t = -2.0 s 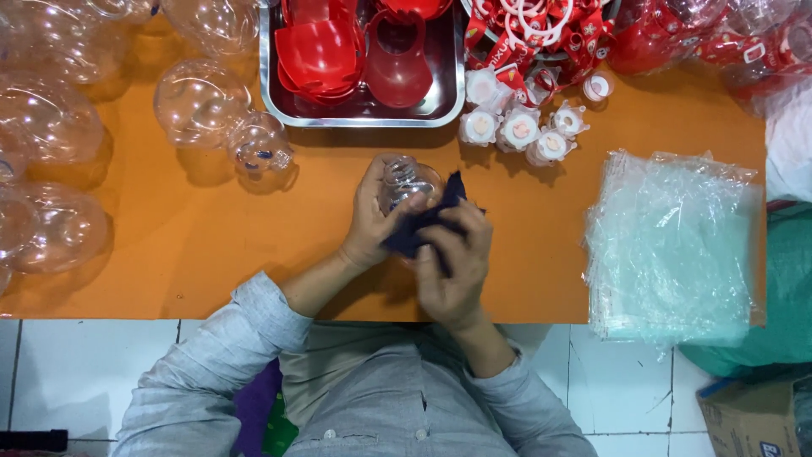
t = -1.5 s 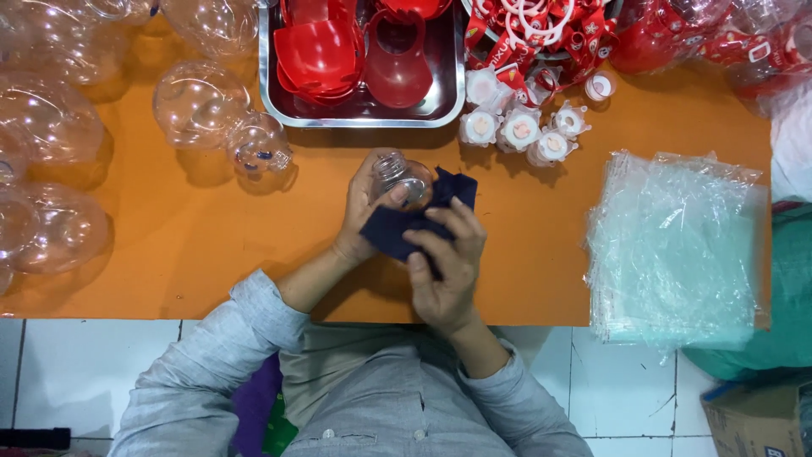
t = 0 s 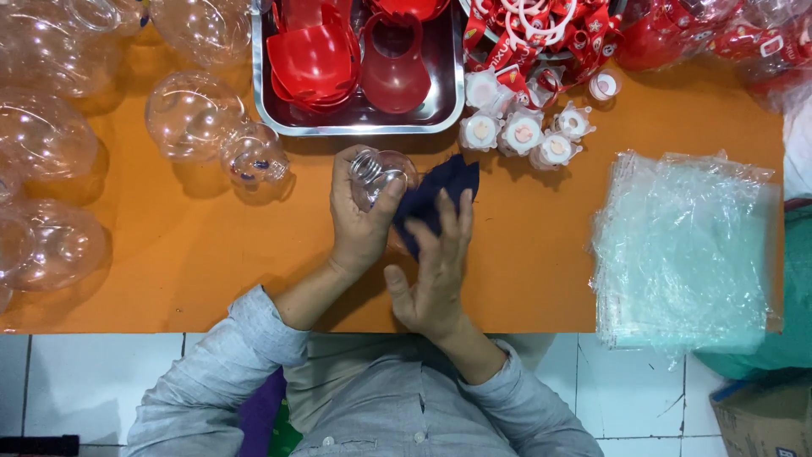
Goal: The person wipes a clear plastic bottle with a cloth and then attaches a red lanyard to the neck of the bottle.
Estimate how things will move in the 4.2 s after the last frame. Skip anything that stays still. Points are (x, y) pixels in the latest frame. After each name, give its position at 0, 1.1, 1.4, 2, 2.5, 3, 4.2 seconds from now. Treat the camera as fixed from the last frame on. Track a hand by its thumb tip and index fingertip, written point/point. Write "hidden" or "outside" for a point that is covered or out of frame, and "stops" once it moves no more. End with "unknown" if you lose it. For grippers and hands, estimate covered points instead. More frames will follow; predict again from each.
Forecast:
clear plastic bottle: (387, 185) (395, 203) (391, 210) (388, 200) (389, 203) (389, 217) (425, 228)
dark blue cloth: (435, 201) (443, 227) (430, 190) (440, 210) (432, 201) (431, 210) (458, 252)
left hand: (408, 179)/(383, 151) (390, 187)/(370, 150) (400, 195)/(380, 157) (384, 177)/(371, 153) (393, 183)/(380, 156) (401, 203)/(394, 161) (425, 206)/(415, 167)
right hand: (388, 271)/(403, 223) (454, 242)/(439, 199) (455, 222)/(430, 186) (440, 266)/(442, 216) (428, 256)/(438, 200) (419, 261)/(432, 208) (431, 289)/(457, 243)

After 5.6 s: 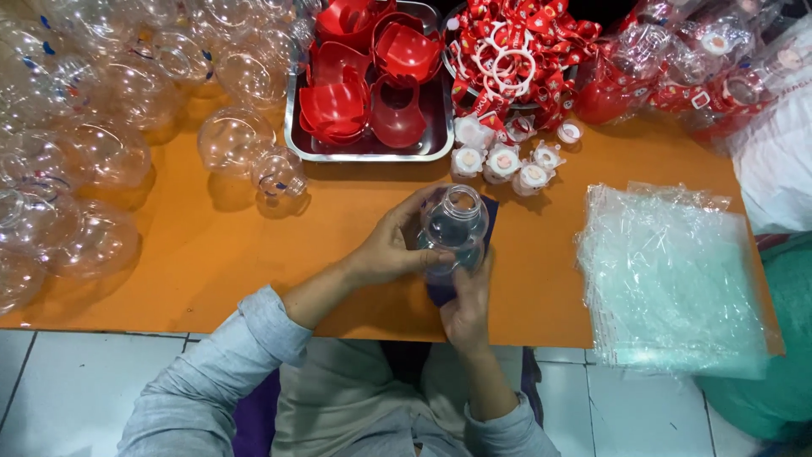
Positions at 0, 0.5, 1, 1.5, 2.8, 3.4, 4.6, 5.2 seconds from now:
clear plastic bottle: (452, 231) (442, 224) (419, 258) (435, 244) (407, 201) (400, 190) (395, 195) (391, 180)
dark blue cloth: (464, 258) (468, 257) (442, 208) (443, 197) (488, 230) stops
red plastic cape piece: (396, 113) (396, 113) (396, 113) (396, 113) (396, 113) (394, 111) (427, 173) (435, 178)
left hand: (450, 262)/(451, 187) (461, 263)/(456, 205) (442, 252)/(450, 215) (443, 272)/(433, 225) (425, 232)/(408, 158) (411, 223)/(402, 162) (409, 218)/(402, 163) (416, 197)/(392, 146)
right hand: (462, 267)/(466, 235) (450, 270)/(466, 234) (409, 309)/(414, 223) (480, 229)/(445, 214) (438, 156)/(451, 145) (419, 126)/(425, 112) (454, 191)/(456, 177) (453, 205)/(455, 183)

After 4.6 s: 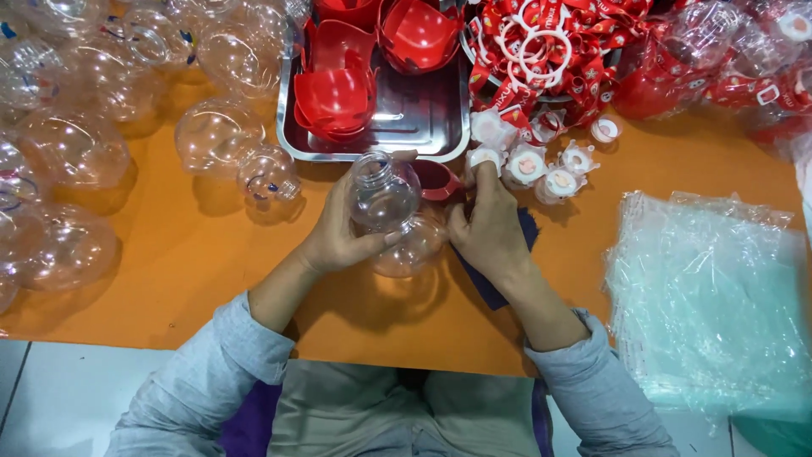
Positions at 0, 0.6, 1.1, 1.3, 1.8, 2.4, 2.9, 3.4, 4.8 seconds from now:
clear plastic bottle: (395, 213) (390, 195) (404, 198) (401, 192) (399, 182) (396, 200) (398, 204) (402, 223) (393, 210)
red plastic cape piece: (435, 182) (444, 190) (448, 194) (446, 199) (440, 200) (435, 191) (439, 189) (436, 197) (428, 203)
left hand: (410, 242)/(404, 176) (419, 215)/(393, 154) (408, 223)/(399, 154) (412, 212)/(398, 154) (390, 198)/(371, 133) (423, 209)/(379, 155) (415, 230)/(366, 137) (429, 261)/(416, 161) (428, 241)/(413, 192)
right hand: (466, 202)/(469, 187) (463, 220)/(467, 197) (467, 221)/(445, 169) (460, 215)/(444, 178) (456, 207)/(446, 181) (463, 200)/(445, 172) (467, 197)/(447, 165) (463, 199)/(438, 177) (457, 203)/(433, 184)

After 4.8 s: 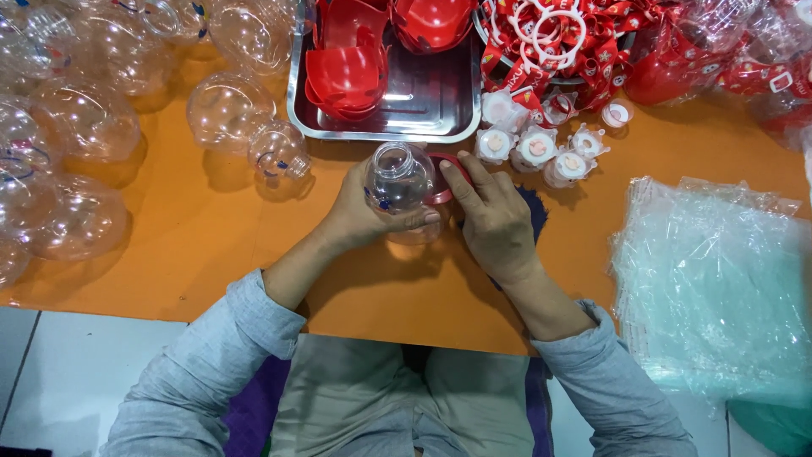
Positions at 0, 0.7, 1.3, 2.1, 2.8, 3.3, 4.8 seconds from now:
clear plastic bottle: (405, 188) (403, 188) (404, 171) (438, 158) (440, 157) (436, 153) (423, 189)
left hand: (439, 220)/(425, 171) (434, 224)/(420, 167) (426, 187)/(411, 157) (441, 212)/(422, 130) (436, 207)/(417, 129) (439, 213)/(411, 123) (435, 238)/(418, 126)
right hand: (468, 183)/(444, 162) (468, 184)/(444, 161) (416, 223)/(449, 143) (442, 200)/(466, 134) (438, 195)/(463, 138) (437, 197)/(452, 144) (469, 186)/(457, 153)

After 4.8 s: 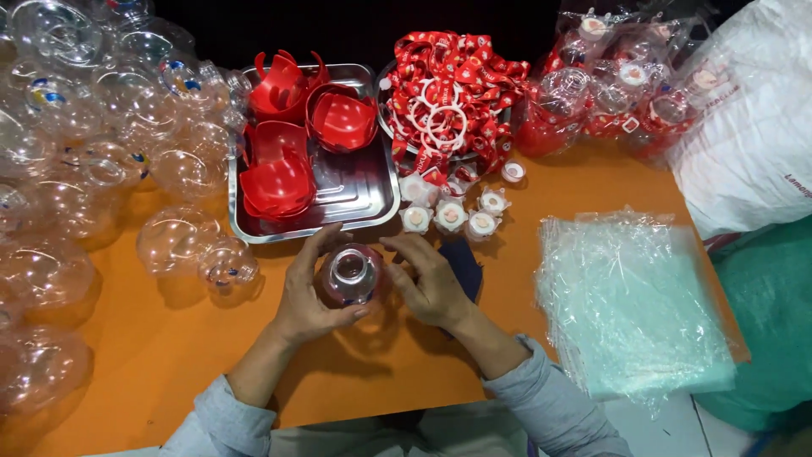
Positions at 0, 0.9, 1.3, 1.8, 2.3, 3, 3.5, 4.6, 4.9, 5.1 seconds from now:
clear plastic bottle: (353, 275) (334, 277) (334, 279) (329, 283) stops
red plastic cape piece: (364, 269) (356, 270) (357, 273) (334, 266) stops
red lanyard with white ring: hidden (438, 131) (442, 100) (478, 113) (441, 290) (445, 334) (400, 355) (383, 339) (393, 326) (394, 326)
left hand: (371, 315)/(341, 223) (360, 304)/(327, 227) (346, 315)/(322, 231) (309, 306)/(296, 271) (454, 300)/(443, 229) (282, 343)/(288, 318) (298, 356)/(292, 337) (324, 365)/(321, 342) (351, 374)/(340, 357) (351, 375)/(343, 362)
right hand: (392, 264)/(379, 237) (440, 155)/(447, 141) (453, 101)/(449, 90) (545, 102)/(532, 99) (513, 233)/(510, 228) (639, 272)/(646, 270) (507, 300)/(507, 288) (403, 345)/(409, 316) (348, 408)/(361, 369) (354, 401)/(359, 371)

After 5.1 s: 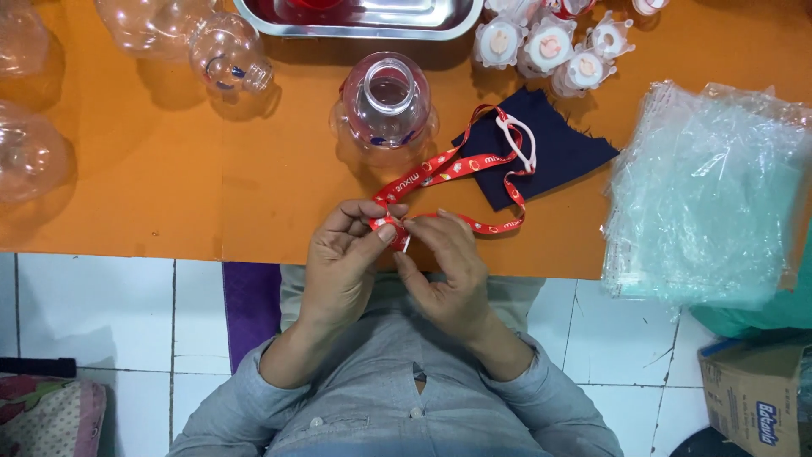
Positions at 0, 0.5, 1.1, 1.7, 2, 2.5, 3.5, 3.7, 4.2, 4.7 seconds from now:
red lanyard with white ring: (454, 180) (455, 185) (460, 195) (416, 202) (404, 190) (438, 204) (506, 187) (511, 188) (517, 191) (515, 212)
left hand: (394, 226)/(384, 210) (394, 237)/(406, 204) (417, 249)/(414, 251) (260, 197)/(268, 206) (202, 168)/(206, 172) (337, 216)/(320, 185) (511, 181)/(546, 154) (489, 186)/(542, 140) (425, 165)/(459, 124) (344, 164)/(374, 128)
right hand: (392, 253)/(405, 224) (422, 260)/(436, 225) (441, 273)/(445, 244) (502, 239)/(510, 214) (514, 223)/(532, 189) (502, 212)/(521, 174) (563, 178)/(579, 138) (566, 182)/(565, 136) (635, 218)/(611, 209) (687, 241)/(680, 236)

